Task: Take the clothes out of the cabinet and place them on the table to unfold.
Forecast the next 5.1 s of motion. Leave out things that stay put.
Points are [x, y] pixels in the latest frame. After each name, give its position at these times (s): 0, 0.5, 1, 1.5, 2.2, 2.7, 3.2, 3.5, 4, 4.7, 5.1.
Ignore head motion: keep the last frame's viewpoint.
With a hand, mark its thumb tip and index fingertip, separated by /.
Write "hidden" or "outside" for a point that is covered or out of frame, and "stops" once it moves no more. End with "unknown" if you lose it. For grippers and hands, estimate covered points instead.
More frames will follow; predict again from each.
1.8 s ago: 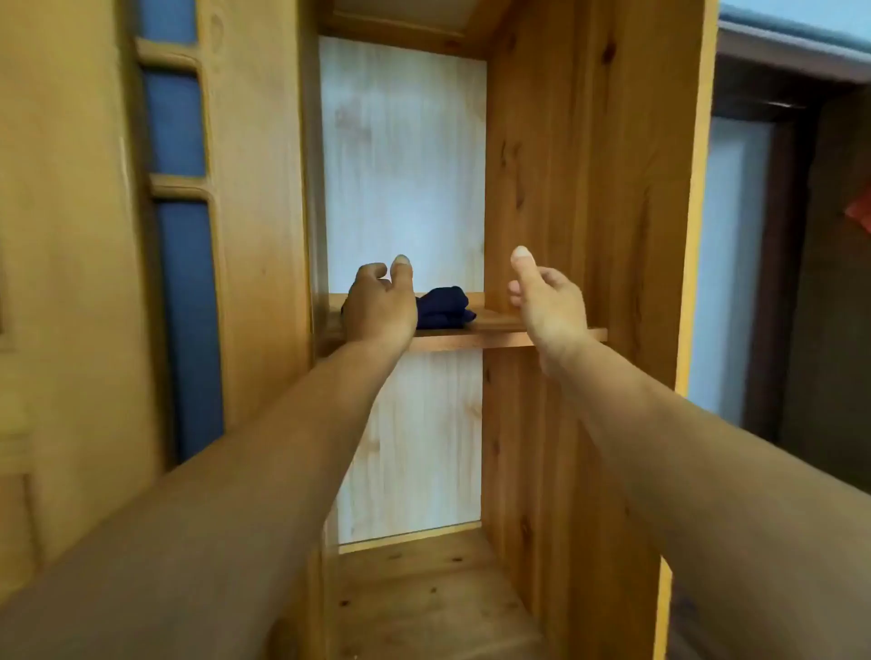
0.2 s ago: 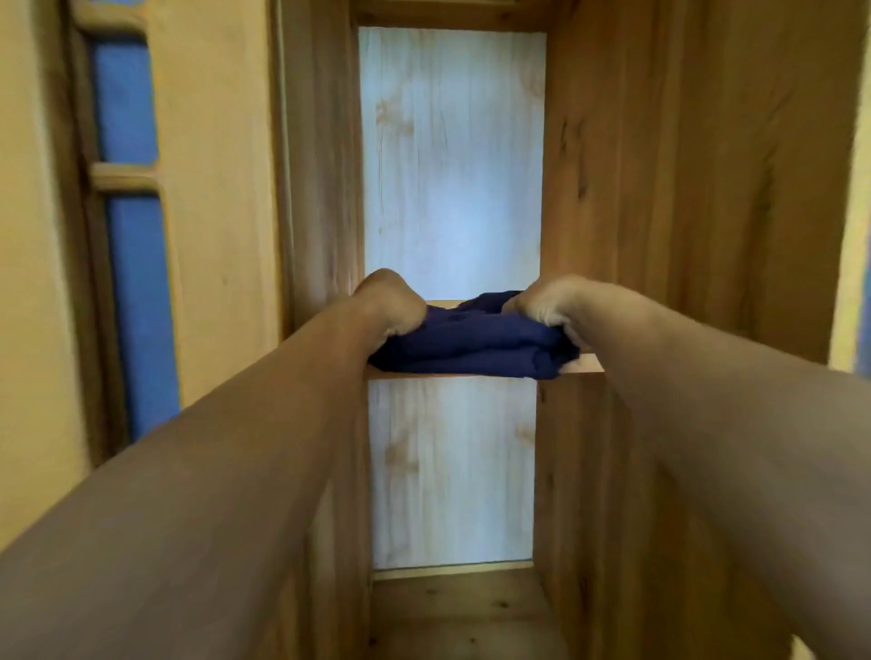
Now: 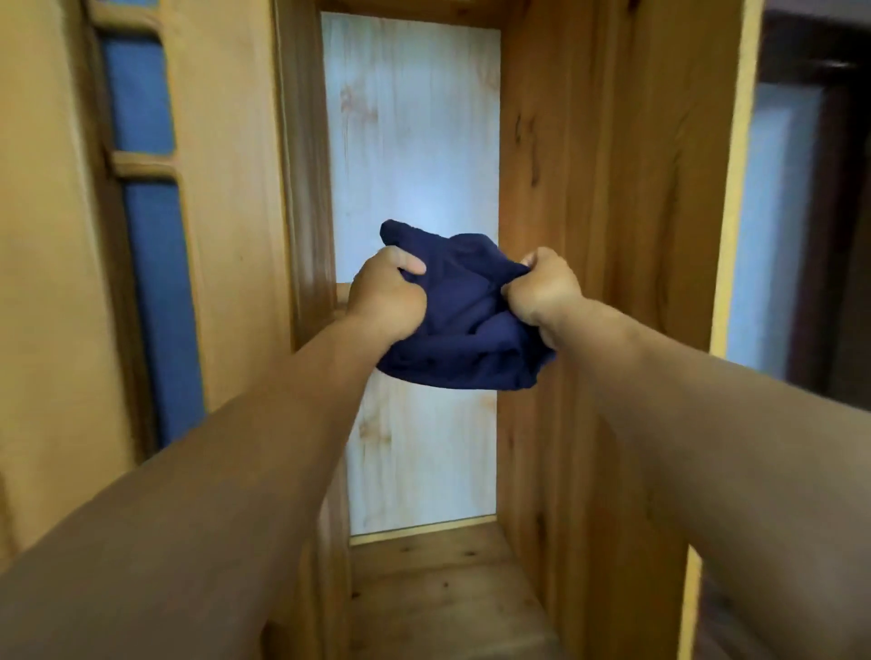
navy blue T-shirt: [463, 313] [739, 277] outside outside outside hidden hidden hidden hidden hidden hidden
left hand: [400, 290]/[425, 266] [640, 309]/[696, 263] outside outside outside unknown
right hand: [515, 287]/[514, 274] [868, 293]/[845, 235] outside outside outside unknown

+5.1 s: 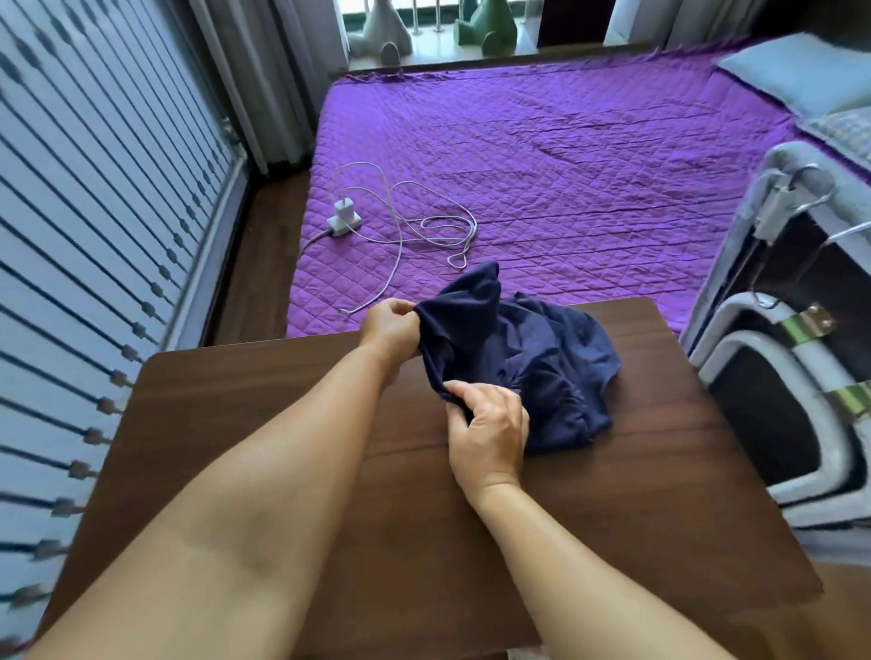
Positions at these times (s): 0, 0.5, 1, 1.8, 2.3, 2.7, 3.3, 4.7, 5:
navy blue T-shirt: [517, 358] [469, 382] [477, 372] [475, 368] [466, 370] [468, 372] [471, 363] [475, 462] [479, 461]
left hand: [416, 320]/[426, 315] [309, 377]/[309, 366] [372, 404]/[365, 366] [411, 354]/[384, 330] [395, 335]/[367, 324] [455, 352]/[450, 351] [405, 368]/[408, 381] [423, 611]/[426, 570] [418, 522]/[395, 460]
right hand: [447, 403]/[441, 384] [350, 444]/[332, 431] [432, 410]/[438, 379] [509, 366]/[514, 340] [548, 348]/[561, 326] [533, 326]/[542, 316] [571, 341]/[568, 335] [606, 580]/[574, 559] [580, 488]/[583, 433]

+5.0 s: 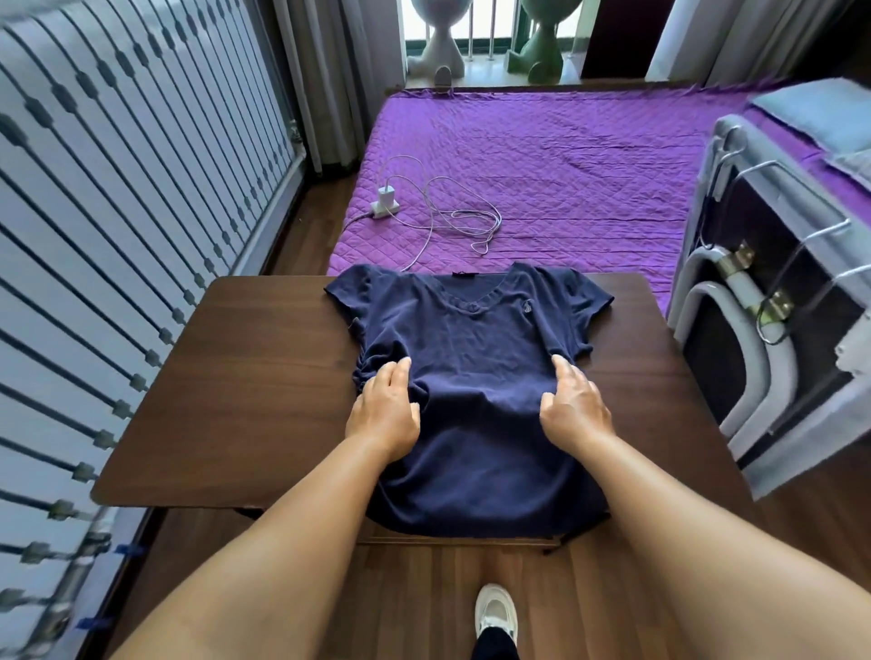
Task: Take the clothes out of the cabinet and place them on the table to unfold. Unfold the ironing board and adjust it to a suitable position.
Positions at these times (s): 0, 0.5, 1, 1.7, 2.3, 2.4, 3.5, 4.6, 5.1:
navy blue T-shirt: [474, 388] [482, 372] [482, 370] [710, 453] stops
left hand: [415, 397]/[402, 351] [424, 331]/[407, 306] [433, 330]/[412, 306] [443, 391]/[418, 356] [575, 397]/[562, 384] [629, 415]/[613, 399] outside [818, 278]/[791, 287] [819, 397]/[813, 432]
right hand: [549, 390]/[558, 353] [528, 319]/[541, 296] [523, 317]/[545, 290] [517, 393]/[541, 362] [685, 435]/[687, 432] [743, 463]/[740, 459] outside [797, 220]/[771, 231] [741, 280]/[703, 252]

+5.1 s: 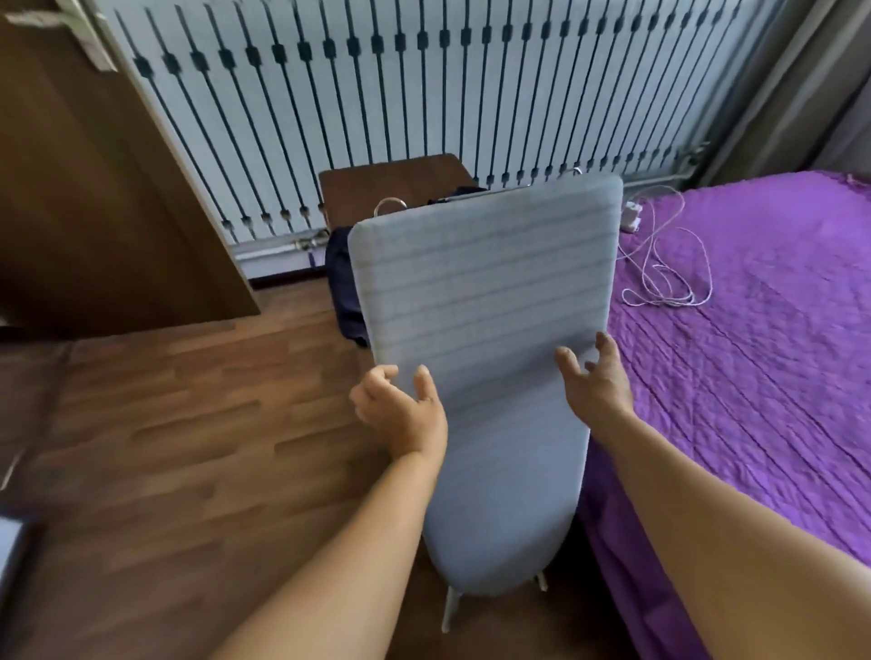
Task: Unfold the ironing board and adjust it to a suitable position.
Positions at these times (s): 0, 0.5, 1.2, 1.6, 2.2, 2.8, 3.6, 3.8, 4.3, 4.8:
grey folding ironing board: [490, 381] [500, 379] [498, 393] [527, 450] [598, 571] [613, 546] outside outside outside outside
left hand: [421, 370]/[394, 374] [434, 385]/[399, 397] [446, 421]/[414, 435] [464, 441]/[429, 459] [484, 508]/[474, 519] [475, 465]/[490, 499] [568, 500]/[600, 545] [611, 520]/[628, 562] [610, 550]/[645, 589] [632, 541]/[660, 581]
right hand: [557, 349]/[595, 333] [563, 364]/[578, 356] [560, 399]/[574, 401] [594, 418]/[611, 419] [660, 468]/[680, 460] [670, 428]/[703, 437] outside outside outside outside

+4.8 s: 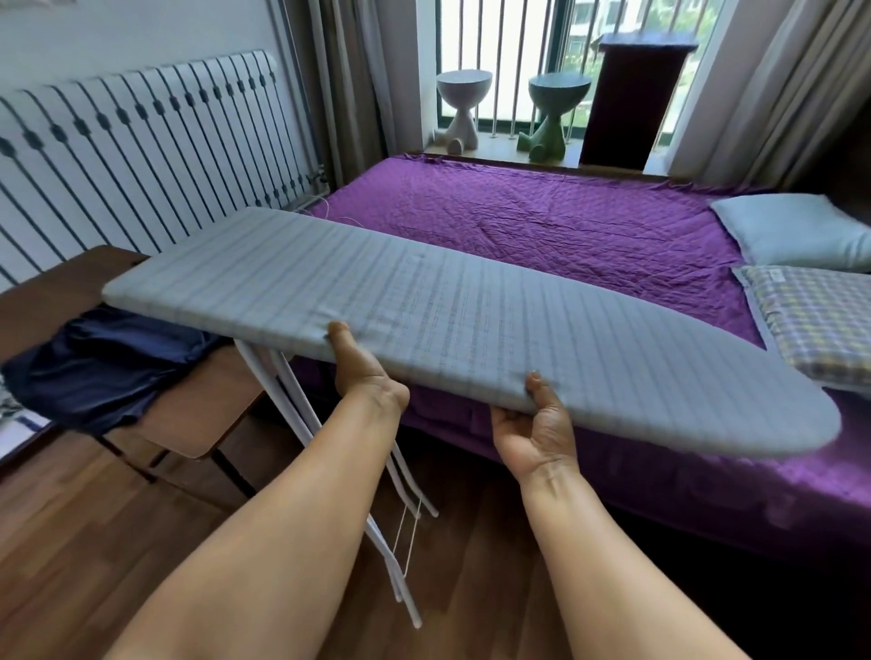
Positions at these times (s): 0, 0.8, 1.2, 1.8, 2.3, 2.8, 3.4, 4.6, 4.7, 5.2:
grey folding ironing board: [456, 313] [480, 288] [488, 291] [456, 323] [429, 324] [418, 320] [444, 326] [422, 390] [422, 390] [438, 394]
left hand: [347, 306]/[374, 319] [385, 284]/[400, 285] [399, 274]/[401, 265] [382, 297]/[397, 305] [304, 336]/[326, 318] [314, 353]/[262, 343] [339, 352]/[322, 334] [426, 403]/[432, 396] [423, 401]/[429, 394] [437, 407]/[442, 399]
right hand: [516, 369]/[524, 357] [547, 326]/[547, 305] [548, 294]/[547, 293] [524, 312]/[524, 323] [503, 321]/[495, 332] [496, 331]/[493, 340] [529, 345]/[527, 356] [462, 405]/[458, 414] [463, 401]/[456, 408] [531, 410]/[502, 409]

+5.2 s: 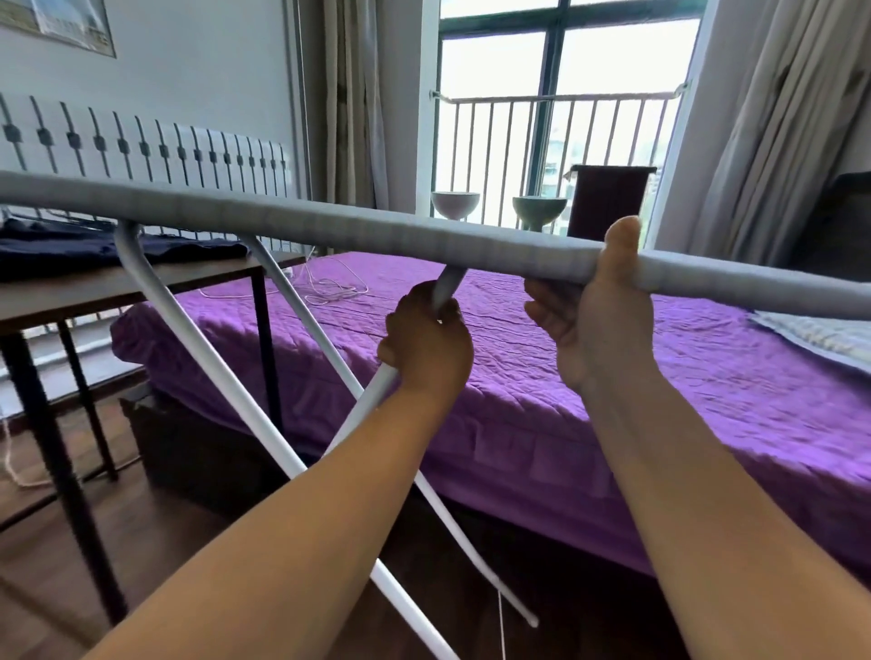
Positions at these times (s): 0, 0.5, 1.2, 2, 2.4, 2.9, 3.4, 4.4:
grey folding ironing board: [449, 245] [472, 265] [492, 240] [507, 233] [517, 230] [505, 239] [479, 238] [474, 242]
left hand: [443, 298]/[450, 294] [467, 323]/[473, 313] [425, 247]/[431, 243] [414, 292]/[401, 311] [425, 290]/[415, 315] [407, 287]/[388, 314] [385, 256]/[399, 303] [352, 306]/[384, 312]
right hand: [623, 216]/[563, 246] [614, 254]/[576, 272] [617, 262]/[577, 280] [649, 296]/[637, 300] [665, 310]/[652, 304] [621, 295]/[606, 303] [589, 293]/[580, 306] [658, 267]/[635, 316]

